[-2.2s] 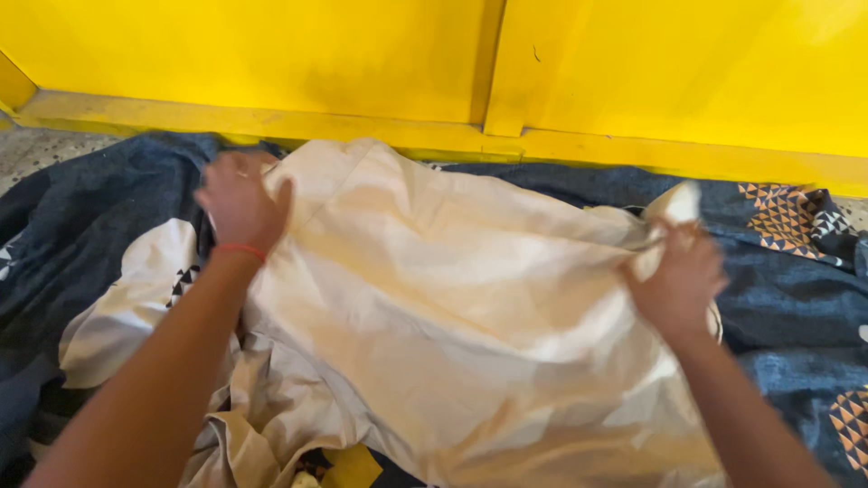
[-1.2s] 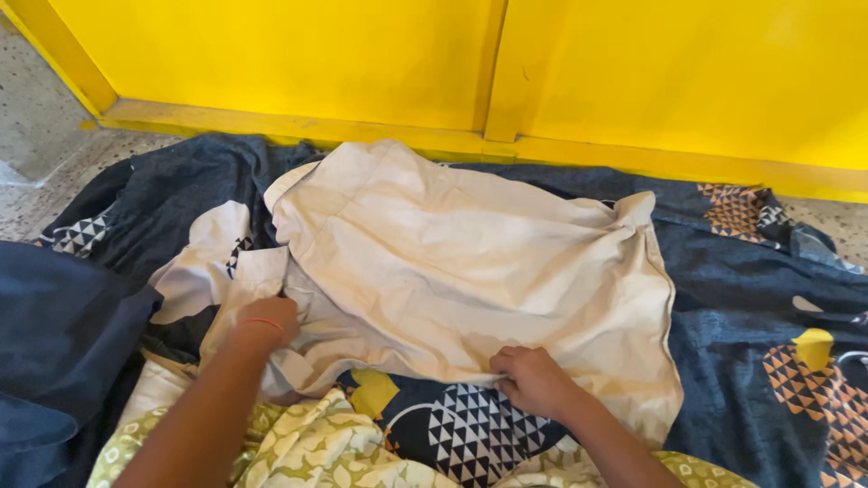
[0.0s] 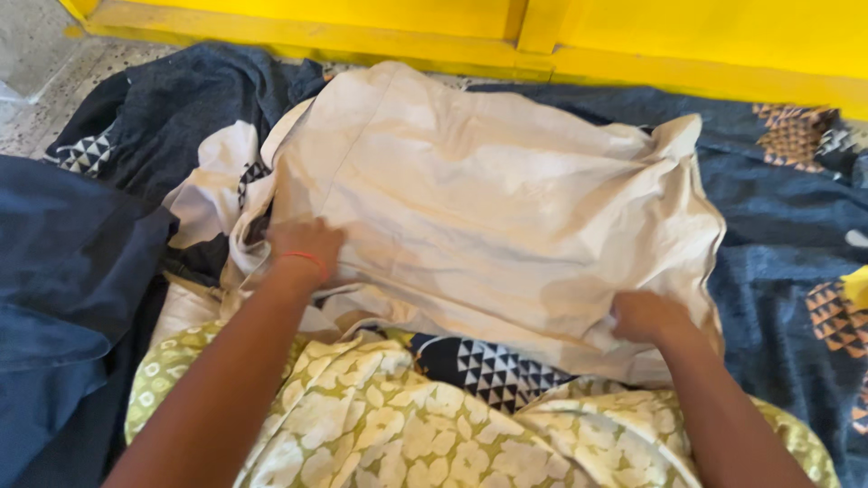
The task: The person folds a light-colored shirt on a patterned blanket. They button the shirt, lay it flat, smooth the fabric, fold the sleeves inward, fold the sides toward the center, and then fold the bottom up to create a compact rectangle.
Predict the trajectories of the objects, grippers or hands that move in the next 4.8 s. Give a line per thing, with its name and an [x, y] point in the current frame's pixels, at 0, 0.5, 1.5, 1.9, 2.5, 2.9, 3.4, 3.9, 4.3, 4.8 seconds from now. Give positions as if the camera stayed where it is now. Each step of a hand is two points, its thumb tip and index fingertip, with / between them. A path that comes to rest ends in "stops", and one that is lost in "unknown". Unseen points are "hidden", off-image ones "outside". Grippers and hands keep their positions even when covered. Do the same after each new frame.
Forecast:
cream long-sleeved shirt: [481, 220] [487, 202] [489, 198] [491, 199] [485, 206] [494, 213] [489, 209] [489, 215] [497, 205] [494, 194]
left hand: [341, 268]/[341, 237] [374, 299]/[388, 234] [423, 293]/[431, 247] [422, 279]/[427, 274] [423, 308]/[429, 237] [403, 317]/[399, 307] [407, 314]/[386, 237] [409, 331]/[388, 239] [422, 277]/[396, 241] [473, 231]/[456, 191]
right hand: [613, 329]/[618, 309] [600, 336]/[632, 262] [550, 250]/[571, 221] [557, 250]/[570, 238] [570, 322]/[592, 302] [515, 365]/[517, 360] [565, 339]/[585, 259] [500, 304]/[514, 252] [572, 260]/[607, 229] [563, 245]/[597, 217]

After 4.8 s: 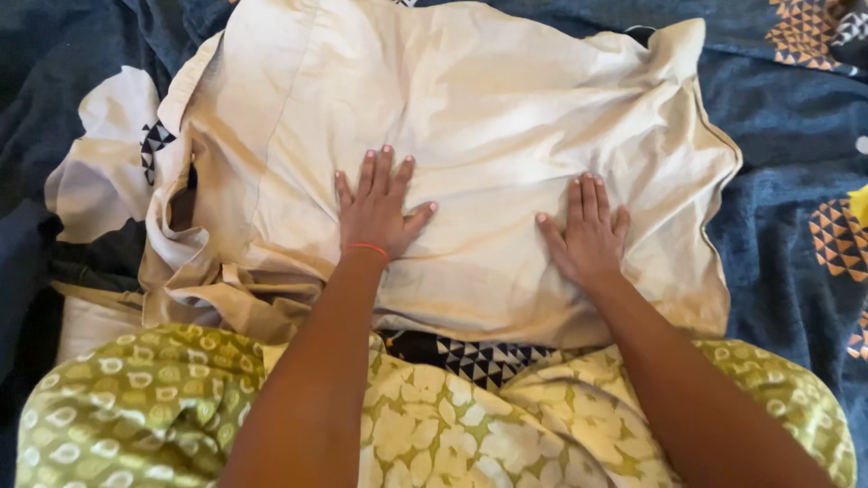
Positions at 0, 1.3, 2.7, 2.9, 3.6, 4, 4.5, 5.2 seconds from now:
left hand: [432, 211]/[408, 162] [453, 222]/[438, 173] [540, 283]/[511, 200] [539, 282]/[511, 199] [537, 283]/[511, 198] [532, 282]/[512, 199] [523, 61]/[525, 32] [518, 7]/[514, 5]
right hand: [539, 218]/[576, 179] [550, 202]/[578, 163] [674, 276]/[688, 254] [702, 288]/[708, 261] [663, 319]/[674, 322] [689, 228]/[684, 229] [689, 53]/[708, 50] [684, 46]/[685, 45]

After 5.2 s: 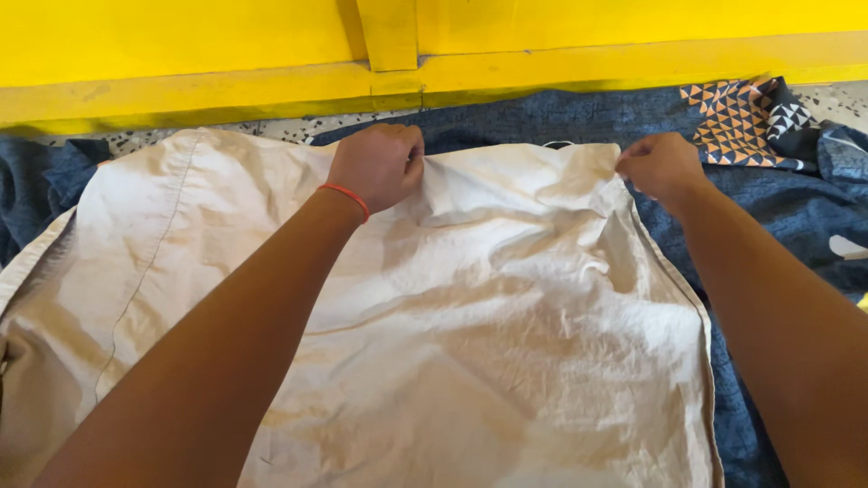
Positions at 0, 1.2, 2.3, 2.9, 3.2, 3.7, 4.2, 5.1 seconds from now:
cream long-sleeved shirt: [387, 325] [366, 329] [360, 310] [375, 320] [363, 314] [358, 312] [366, 314] [369, 308]
left hand: [414, 160]/[410, 159] [405, 203]/[380, 157] [349, 125]/[338, 115] [435, 218]/[416, 171] [437, 215]/[416, 170] [438, 221]/[417, 172] [426, 214]/[407, 159] [293, 171]/[290, 169]
right hand: [619, 169]/[621, 164] [586, 215]/[628, 186] [492, 209]/[507, 185] [536, 183]/[575, 152] [604, 167]/[651, 141] [522, 173]/[542, 138] [441, 222]/[444, 184] [445, 220]/[447, 182]

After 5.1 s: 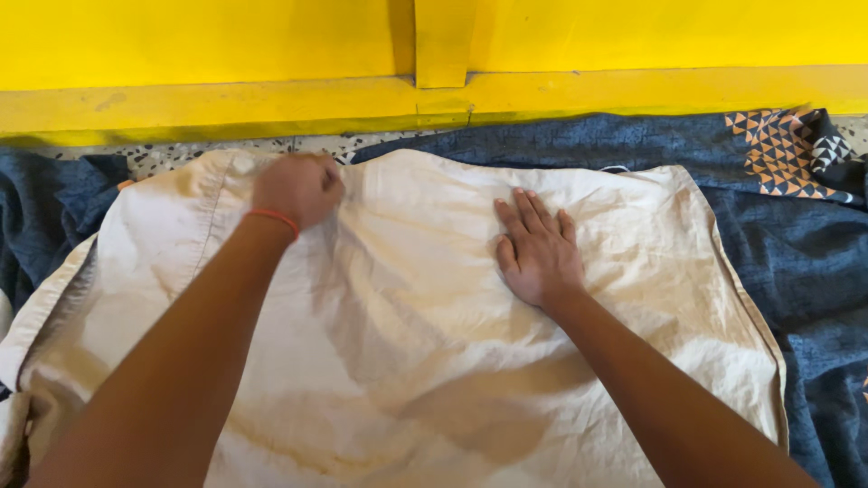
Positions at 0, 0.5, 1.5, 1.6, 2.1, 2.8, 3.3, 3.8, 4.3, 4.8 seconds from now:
cream long-sleeved shirt: [420, 332] [430, 324] [430, 330] [428, 335] [425, 337] [415, 333] [413, 341] [420, 360] [414, 367] [411, 356]
left hand: [335, 188]/[330, 184] [414, 261]/[403, 206] [367, 292]/[339, 230] [367, 297]/[340, 235] [372, 301]/[342, 234] [372, 299]/[339, 231] [369, 300]/[338, 233] [373, 375]/[347, 313] [369, 379]/[348, 319] [366, 372]/[344, 314]
right hand: [503, 241]/[501, 201] [503, 238]/[501, 200] [497, 233]/[493, 199] [475, 229]/[474, 198] [392, 230]/[389, 195] [504, 241]/[524, 202] [430, 348]/[444, 293] [437, 354]/[450, 296] [449, 406]/[455, 345] [524, 388]/[525, 350]

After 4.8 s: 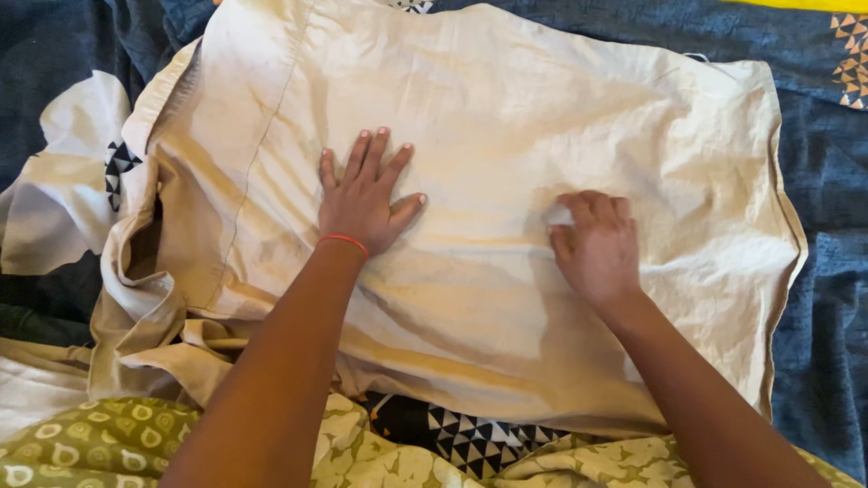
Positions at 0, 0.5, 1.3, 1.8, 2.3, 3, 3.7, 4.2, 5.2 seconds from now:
cream long-sleeved shirt: [461, 192] [461, 191] [463, 191] [465, 193] [471, 189] [473, 199] [469, 191] [472, 207] [462, 242]
left hand: [420, 199]/[406, 147] [407, 187]/[392, 190] [406, 184]/[392, 187] [404, 182]/[390, 187] [406, 182]/[392, 185] [408, 188]/[394, 191] [407, 183]/[394, 183] [400, 239]/[390, 205] [265, 366]/[263, 347]
right hand: [557, 232]/[563, 202] [553, 206]/[555, 199] [549, 212]/[548, 209] [529, 217]/[529, 216] [533, 220]/[535, 215] [507, 236]/[509, 224] [561, 231]/[562, 213] [506, 258]/[529, 205] [369, 393]/[334, 337]

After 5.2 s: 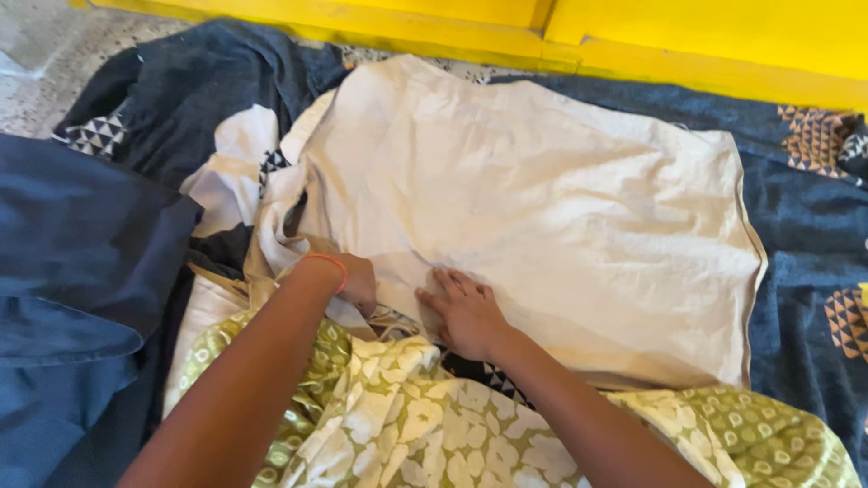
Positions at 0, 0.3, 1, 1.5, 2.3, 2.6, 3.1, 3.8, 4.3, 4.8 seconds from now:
cream long-sleeved shirt: [513, 228] [512, 232] [491, 231] [504, 233] [513, 225] stops
left hand: [364, 310]/[359, 301] [281, 194]/[239, 178] [365, 196]/[371, 173] [381, 232]/[373, 210] [352, 252]/[355, 244] [343, 256]/[347, 240] [332, 256]/[335, 248] [354, 260]/[347, 249] [358, 280]/[347, 262] [335, 270]/[338, 267]
right hand: [440, 333]/[418, 290] [432, 334]/[417, 299] [370, 146]/[371, 149] [548, 111]/[543, 93] [414, 332]/[415, 304] [420, 323]/[413, 293] [438, 332]/[433, 304] [442, 295]/[447, 294] [440, 328]/[462, 292] [432, 351]/[432, 304]

